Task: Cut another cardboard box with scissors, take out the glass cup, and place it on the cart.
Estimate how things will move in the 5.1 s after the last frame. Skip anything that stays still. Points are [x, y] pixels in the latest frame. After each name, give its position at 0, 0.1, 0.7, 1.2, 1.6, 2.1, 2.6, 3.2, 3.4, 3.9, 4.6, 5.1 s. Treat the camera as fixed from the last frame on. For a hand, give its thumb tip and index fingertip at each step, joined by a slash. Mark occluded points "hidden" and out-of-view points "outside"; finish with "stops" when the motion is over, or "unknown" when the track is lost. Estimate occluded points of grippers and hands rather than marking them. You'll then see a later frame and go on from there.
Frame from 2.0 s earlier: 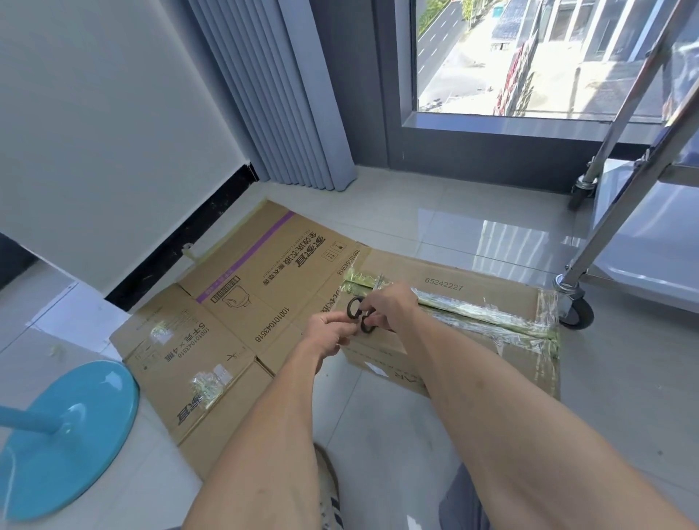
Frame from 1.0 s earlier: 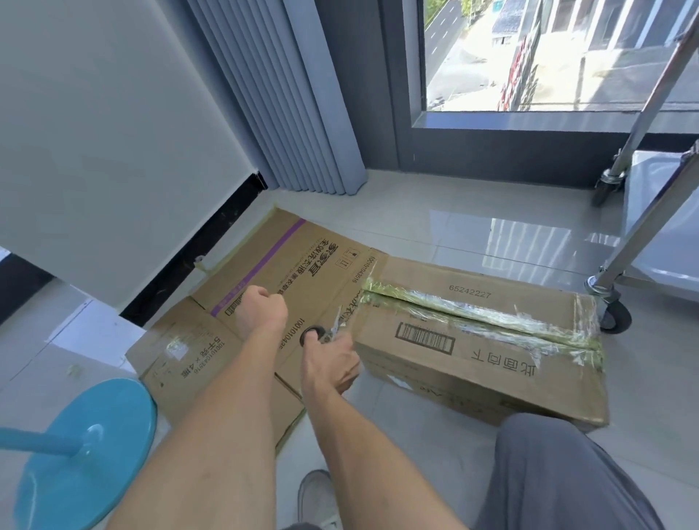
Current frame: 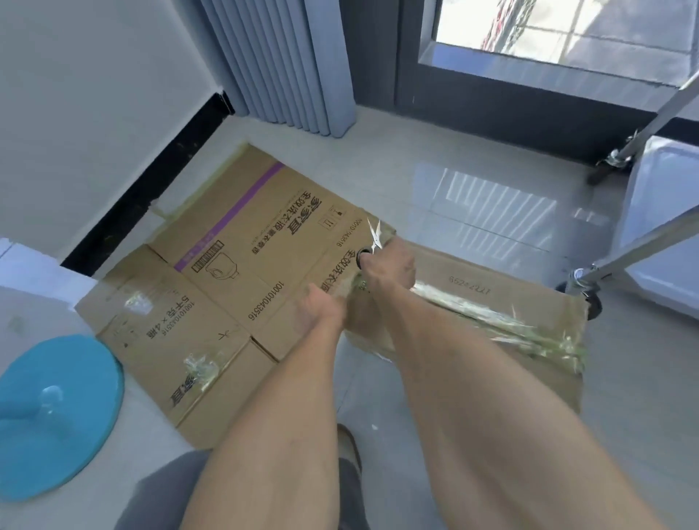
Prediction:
black-handled scissors: [374, 245] [376, 255] [433, 241] [445, 255] [417, 258] [382, 259] [387, 257] [371, 268] [382, 264] [478, 258] [630, 377] [566, 402]
taped brown cardboard box: [464, 317] [464, 317] [454, 329] [454, 337] [450, 349] [449, 347] [446, 347] [459, 338] [459, 335] [455, 321] [437, 326] [436, 323]
left hand: [341, 295]/[322, 296] [350, 298]/[320, 303] [388, 283]/[352, 308] [406, 287]/[346, 322] [408, 301]/[343, 323] [406, 296]/[346, 319] [405, 294]/[338, 326] [406, 297]/[337, 317] [408, 292]/[337, 317] [383, 280]/[351, 262] [523, 296]/[549, 283] [472, 316]/[523, 293]
right hand: [371, 254]/[377, 250] [375, 265]/[381, 261] [434, 246]/[442, 246] [449, 261]/[454, 262] [424, 255]/[413, 248] [412, 266]/[387, 252] [422, 267]/[395, 252] [391, 268]/[383, 267] [404, 262]/[389, 250] [499, 276]/[488, 264] [641, 394]/[650, 395] [568, 420]/[578, 422]

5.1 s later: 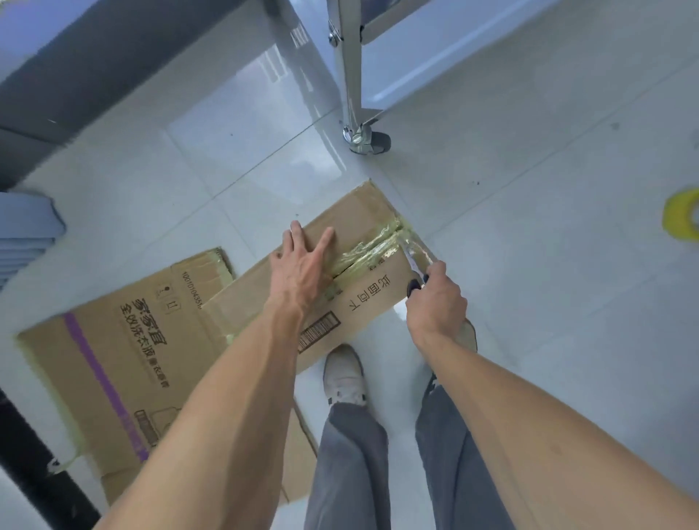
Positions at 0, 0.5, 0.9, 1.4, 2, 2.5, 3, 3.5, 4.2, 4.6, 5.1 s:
black-handled scissors: [416, 273] [428, 283] [432, 255] [417, 245] [415, 241] [411, 252] [448, 286] [458, 302] [461, 282] [469, 257] [459, 252]
taped brown cardboard box: [317, 279] [321, 283] [318, 277] [315, 278] [319, 274] [316, 274] [323, 279] [322, 278] [324, 279] [328, 275] [330, 272]
left hand: [322, 280]/[327, 227] [329, 285]/[320, 240] [327, 269]/[324, 232] [330, 272]/[326, 232] [332, 271]/[324, 234] [320, 262]/[317, 243] [363, 274]/[361, 279] [392, 286]/[368, 267] [365, 266]/[365, 263] [362, 262]/[373, 263] [379, 247]/[364, 253]
right hand: [426, 286]/[432, 276] [440, 295]/[441, 285] [436, 277]/[446, 262] [416, 263]/[429, 255] [430, 264]/[428, 246] [415, 272]/[422, 253] [456, 307]/[460, 295] [472, 326]/[472, 312] [483, 304]/[479, 285] [483, 286]/[486, 259] [490, 280]/[476, 254]

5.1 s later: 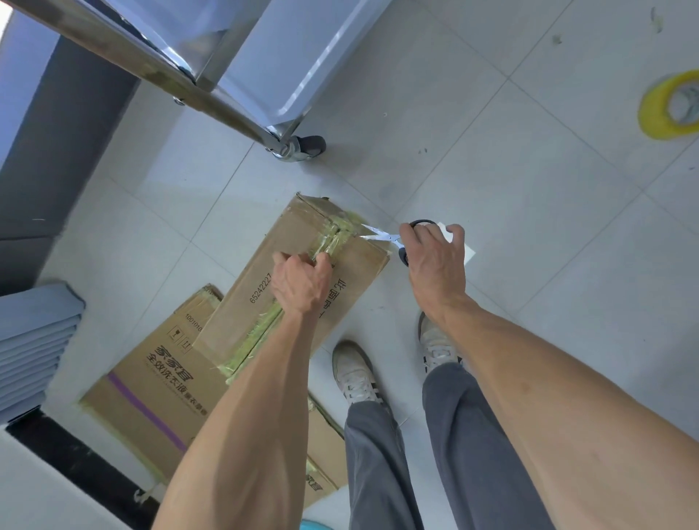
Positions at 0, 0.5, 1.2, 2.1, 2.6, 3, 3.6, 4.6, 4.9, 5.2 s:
black-handled scissors: [394, 238] [373, 234] [370, 234] [312, 272] [204, 412] [241, 462] [334, 415] hidden hidden [333, 475]
taped brown cardboard box: [293, 286] [291, 289] [288, 296] [284, 305] [284, 305] [284, 305] [284, 305] [296, 295] [305, 291] [303, 302]
left hand: [318, 255]/[312, 263] [316, 257]/[319, 269] [310, 256]/[320, 265] [308, 285]/[310, 298] [221, 436]/[212, 430] [236, 485]/[246, 482] [336, 433]/[343, 432] [229, 383]/[230, 380] [251, 363]/[252, 358] [259, 356]/[269, 345]
right hand: [430, 257]/[412, 235] [402, 249]/[384, 232] [398, 254]/[381, 228] [319, 284]/[326, 281] [242, 392]/[235, 398] [227, 419]/[230, 416] [308, 378]/[310, 378] [242, 347]/[240, 347] [266, 336]/[254, 332] [272, 322]/[266, 321]

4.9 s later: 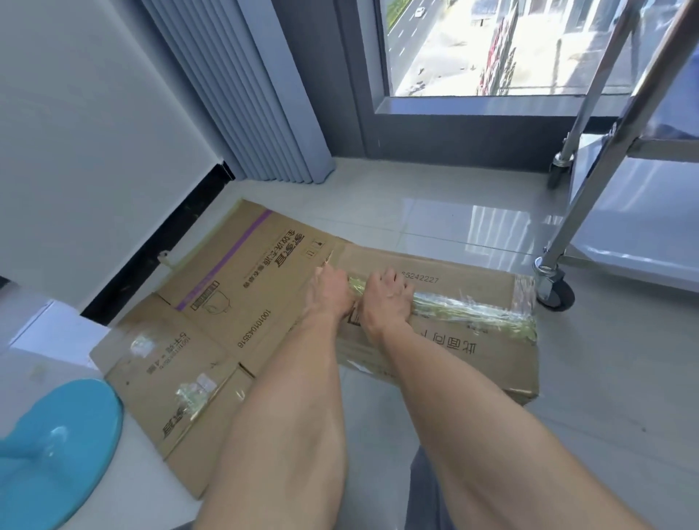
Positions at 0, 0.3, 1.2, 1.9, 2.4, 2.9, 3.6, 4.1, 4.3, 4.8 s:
taped brown cardboard box: [431, 322] [424, 321] [410, 317] [408, 308] [404, 308] [407, 308] [404, 328] [413, 313] [415, 305] [412, 313]
left hand: [345, 287]/[346, 289] [362, 288]/[372, 298] [388, 295]/[389, 300] [389, 298]/[397, 240] [366, 296]/[369, 258] [319, 283]/[307, 261] [329, 290]/[308, 284] [369, 260]/[360, 243] [384, 273]/[378, 235] [373, 258]/[380, 244]
right hand: [378, 293]/[375, 283] [403, 289]/[396, 286] [420, 331]/[426, 313] [455, 305]/[451, 305] [507, 287]/[512, 277] [510, 329]/[519, 290] [530, 322]/[543, 321] [487, 279]/[485, 290] [450, 294]/[444, 252] [457, 271]/[447, 257]

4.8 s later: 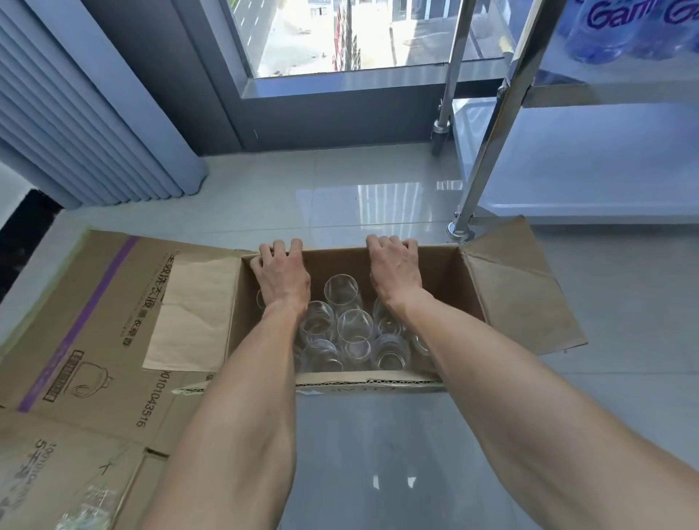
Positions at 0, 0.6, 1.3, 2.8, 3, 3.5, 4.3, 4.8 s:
taped brown cardboard box: [352, 317] [358, 313] [366, 330] stops
clear glass cup: [386, 318] [386, 318] [386, 318] [403, 319] [401, 319] [401, 320] [403, 324] [396, 305]
clear glass cup: [422, 350] [422, 350] [422, 350] [436, 334] [434, 334] [436, 337] [441, 346] [451, 324]
left hand: [289, 267]/[293, 249] [316, 296]/[309, 287] [338, 402]/[343, 395] [398, 319]/[395, 306] [398, 320]/[394, 311] [403, 325]/[392, 293] [405, 329]/[394, 302] [406, 307]/[385, 279]
right hand: [387, 258]/[372, 246] [359, 302]/[359, 279] [407, 402]/[401, 364] [438, 321]/[434, 316] [440, 320]/[437, 315] [438, 323]/[434, 306] [442, 330]/[439, 308] [448, 312]/[448, 288]

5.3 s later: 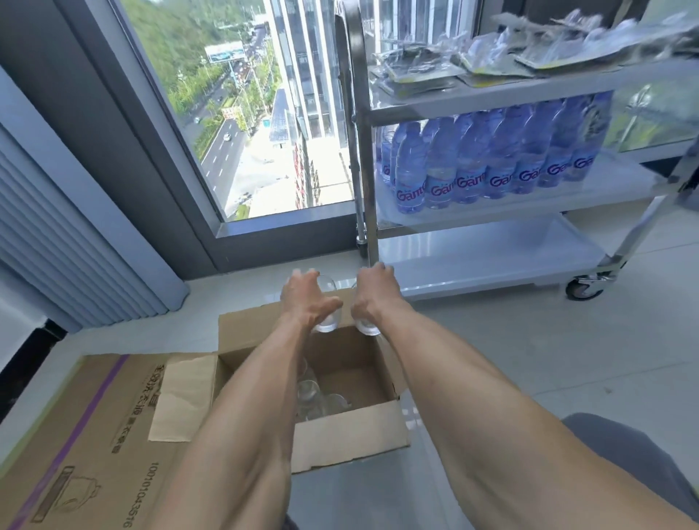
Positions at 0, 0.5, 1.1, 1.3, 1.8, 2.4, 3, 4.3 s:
clear glass cup: [324, 306] [377, 262] [416, 279] [421, 275] [418, 270] [412, 255] [411, 256] [391, 233]
clear glass cup: [367, 315] [438, 283] [441, 294] [448, 287] [463, 272] [456, 249] [453, 252] [420, 229]
left hand: [340, 299]/[319, 274] [388, 248]/[370, 238] [433, 273]/[412, 261] [433, 271]/[414, 256] [429, 259]/[405, 247] [421, 251]/[403, 236] [424, 258]/[393, 249] [394, 237]/[380, 234]
right hand: [362, 299]/[365, 282] [435, 268]/[436, 253] [440, 290]/[441, 278] [455, 288]/[455, 274] [456, 273]/[467, 249] [443, 255]/[466, 233] [441, 264]/[464, 251] [413, 239]/[431, 228]

